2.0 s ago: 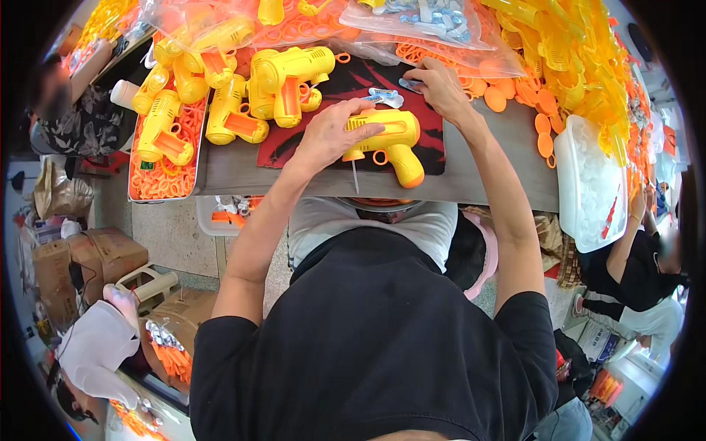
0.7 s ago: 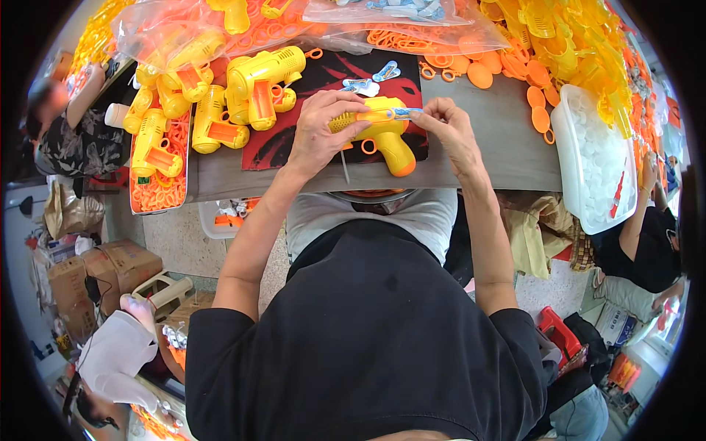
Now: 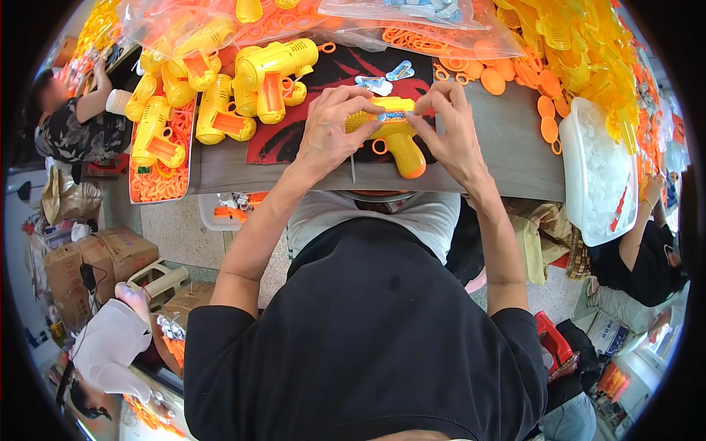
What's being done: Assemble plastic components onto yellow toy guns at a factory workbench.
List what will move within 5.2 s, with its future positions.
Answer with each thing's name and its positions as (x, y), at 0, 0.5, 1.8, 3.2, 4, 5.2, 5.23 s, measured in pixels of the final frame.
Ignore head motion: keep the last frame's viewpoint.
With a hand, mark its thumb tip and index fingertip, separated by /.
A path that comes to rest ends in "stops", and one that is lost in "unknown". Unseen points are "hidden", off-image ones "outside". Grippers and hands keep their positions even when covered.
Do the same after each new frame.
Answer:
yellow toy gun: (388, 125) (391, 123) (393, 154) (277, 41) hidden hidden hidden
yellow toy gun: (274, 67) (274, 67) (274, 67) (274, 67) (267, 133) (383, 108) (384, 107)
blue and white label piece: (392, 117) (389, 114) (395, 154) hidden hidden hidden hidden
left hand: (377, 126)/(377, 110) (380, 126)/(379, 110) (353, 135)/(367, 120) (275, 68)/(267, 25) (278, 147)/(250, 111) (401, 133)/(396, 77) (401, 133)/(397, 77)
right hand: (413, 121)/(415, 107) (416, 103)/(410, 91) (405, 176)/(421, 137) (505, 177)/(498, 177) (527, 62)/(536, 62) (420, 106)/(411, 61) (425, 103)/(413, 60)

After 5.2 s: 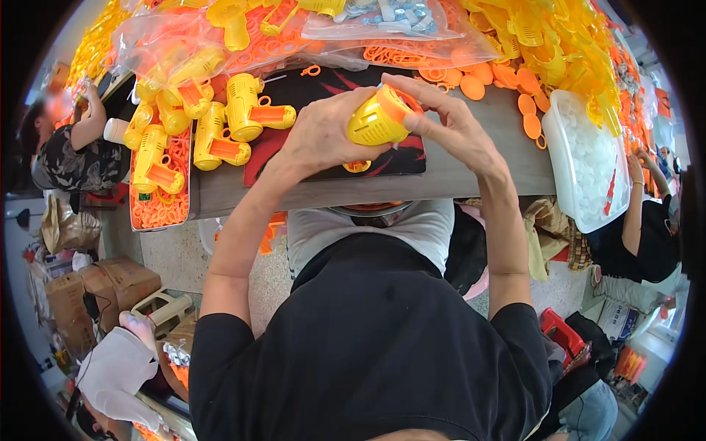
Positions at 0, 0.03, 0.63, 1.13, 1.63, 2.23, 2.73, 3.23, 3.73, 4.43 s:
yellow toy gun: (366, 123) (367, 122) (365, 117) (392, 160) (329, 172) (313, 202) (313, 190) (323, 118) (318, 108) (328, 150)
orange nozzle collar: (399, 103) (398, 103) (400, 101) (422, 160) (327, 147) (294, 144) (294, 141) (292, 80) (296, 86) hidden
orange round cap with ring: hidden hidden hidden hidden hidden hidden hidden (422, 107) (358, 144) (374, 164)
left hand: (387, 146)/(377, 93) (387, 146)/(378, 93) (385, 142)/(380, 86) (387, 180)/(423, 131) (324, 186)/(310, 125) (266, 171)/(326, 144) (272, 170)/(317, 137) (300, 106)/(304, 87) (350, 129)/(291, 85) (328, 167)/(338, 115)
right hand: (401, 118)/(389, 77) (404, 115)/(391, 76) (406, 110)/(396, 77) (411, 108)/(386, 116) (393, 99)/(379, 110) (440, 54)/(441, 42) (441, 54)/(435, 47) (424, 104)/(417, 90) (349, 150)/(361, 129) (354, 168)/(357, 124)

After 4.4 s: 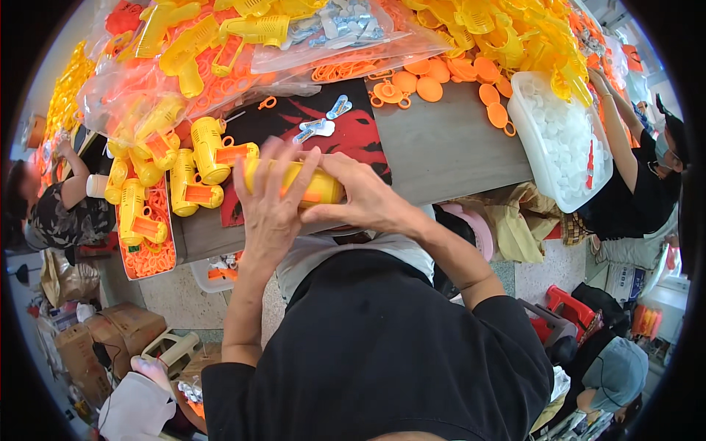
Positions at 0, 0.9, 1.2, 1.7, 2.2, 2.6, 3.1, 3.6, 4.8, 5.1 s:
yellow toy gun: (292, 182) (325, 167) (321, 167) (347, 202) (309, 198) (303, 202) (293, 197) (304, 179) (266, 198) (274, 195)
orange nozzle collar: hidden hidden hidden hidden hidden hidden (290, 251) (291, 226) (270, 249) (277, 246)
orange round cap with ring: (336, 190) (338, 153) (336, 151) (320, 169) (307, 186) (294, 189) (283, 166) (300, 147) hidden hidden
left hand: (295, 199)/(291, 150) (345, 183)/(320, 135) (342, 183)/(322, 133) (356, 218)/(356, 182) (320, 213)/(294, 169) (311, 218)/(271, 175) (305, 196)/(274, 158) (315, 176)/(287, 143) (262, 190)/(255, 167) (273, 188)/(262, 165)
right hand: (317, 198)/(313, 153) (340, 172)/(335, 135) (346, 169)/(339, 134) (329, 164)/(327, 169) (376, 109)/(379, 112) (458, 76)/(465, 69) (401, 55)/(405, 38) (307, 106)/(303, 102) (251, 79)/(247, 74) (238, 68)/(239, 61)

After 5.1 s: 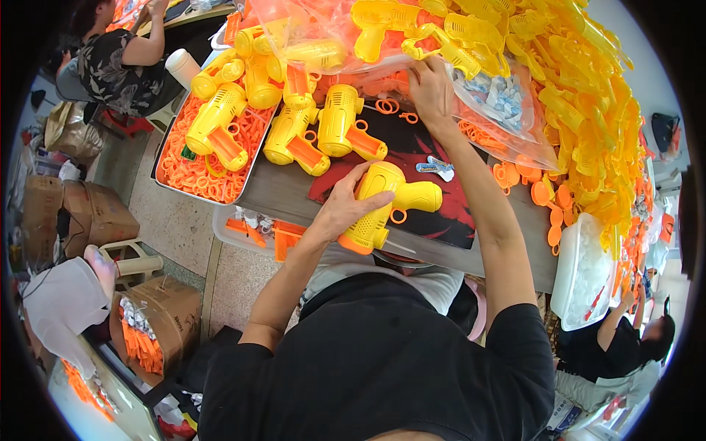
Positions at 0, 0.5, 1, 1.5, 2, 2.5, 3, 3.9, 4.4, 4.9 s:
yellow toy gun: (381, 201) (381, 204) (379, 205) (379, 203) (377, 194) (349, 199) (327, 186) (397, 197) (410, 213) (427, 224)
orange nozzle collar: (355, 245) (355, 247) (354, 248) (355, 247) (357, 240) (342, 248) (330, 239) (381, 250) (384, 261) hidden
orange round cap with ring: hidden hidden hidden hidden hidden (346, 162) (312, 150) (399, 162) (414, 183) (433, 217)
small orange dome cap: hidden hidden hidden hidden hidden (396, 106) (395, 117) (456, 191) (470, 216) hidden
left hand: (393, 197)/(380, 166) (392, 199)/(381, 169) (392, 200)/(381, 169) (392, 198)/(382, 169) (382, 189)/(372, 160) (356, 195)/(347, 171) (334, 182)/(318, 157) (407, 201)/(391, 164) (422, 221)/(411, 171) (426, 244)/(438, 193)
right hand: (407, 69)/(410, 63) (411, 89)/(411, 79) (414, 108)/(427, 86) (393, 95)/(405, 77) (380, 114)/(371, 83) (409, 121)/(402, 106) (396, 121)/(396, 120) (462, 195)/(451, 168) (478, 183)/(449, 165) (457, 181)/(430, 201)

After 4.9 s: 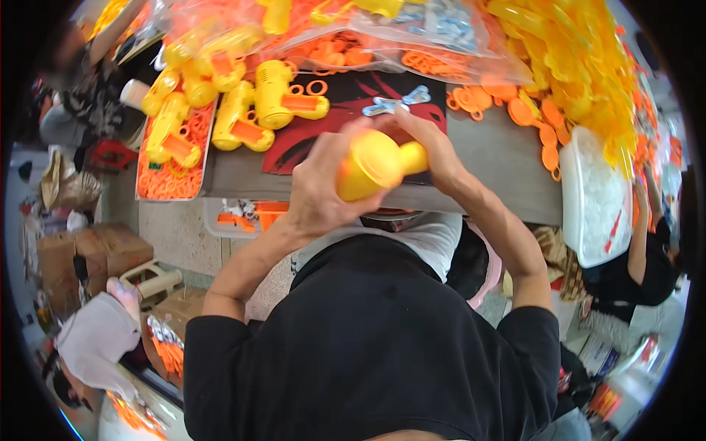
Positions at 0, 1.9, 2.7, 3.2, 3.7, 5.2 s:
yellow toy gun: (373, 165) (364, 132) (371, 134) (366, 150) (386, 146) (393, 137)
blue and white label piece: (376, 109) (376, 109) (376, 109) (376, 109) (376, 109) (417, 123)
orange nozzle collar: hidden (356, 97) (390, 130) (406, 148) hidden (437, 134)
small orange ring collar: hidden (391, 120) (388, 154) (387, 170) (414, 164) (422, 153)
left hand: (377, 187)/(364, 127) (376, 132)/(345, 89) (396, 145)/(385, 90) (358, 164)/(365, 127) (387, 159)/(380, 119) (381, 143)/(381, 119)
right hand: (396, 112)/(377, 143) (386, 135)/(388, 103) (425, 118)/(418, 110) (410, 63)/(408, 59) (396, 127)/(397, 117) (435, 125)/(441, 129)

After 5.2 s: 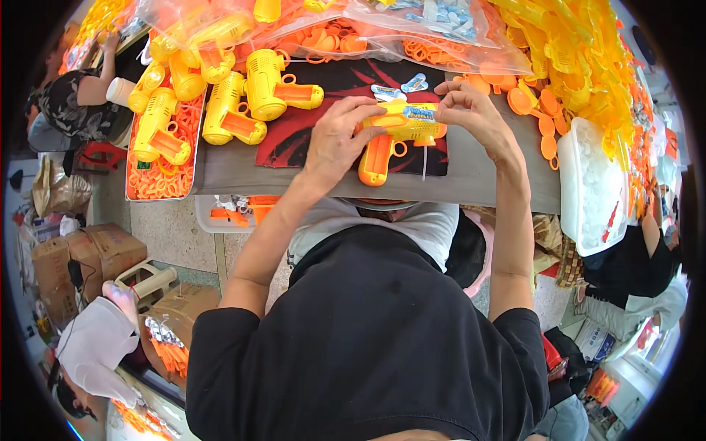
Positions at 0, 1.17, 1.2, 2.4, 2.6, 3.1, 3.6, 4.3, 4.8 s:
yellow toy gun: (395, 127) (397, 128) (395, 127) (382, 128) (368, 112) (387, 136) (389, 139) (386, 143) (378, 136)
blue and white label piece: (419, 112) (396, 118) (395, 117) (406, 113) hidden hidden hidden hidden hidden
orange round cap with ring: hidden hidden hidden (369, 104) (372, 83) (416, 130) (423, 132) (413, 131) (407, 130)
small orange dome cap: hidden hidden hidden hidden (405, 143) (414, 183) (421, 187) (413, 195) (405, 184)
small orange ring collar: (425, 143) (428, 143) (427, 144) (367, 152) (356, 154) (357, 159) (358, 163) (353, 163) (342, 161)
left hand: (382, 132)/(382, 108) (382, 128)/(379, 112) (381, 128)/(379, 112) (371, 141)/(362, 95) (366, 139)/(351, 88) (377, 157)/(383, 108) (367, 115)/(366, 99) (387, 130)/(376, 108) (371, 131)/(359, 109)
right hand: (438, 115)/(444, 119) (414, 125)/(414, 112) (414, 122)/(413, 107) (396, 145)/(392, 103) (420, 71)/(417, 68) (442, 51)/(445, 50) (450, 67)/(447, 62) (396, 128)/(403, 124) (386, 84)/(376, 74)

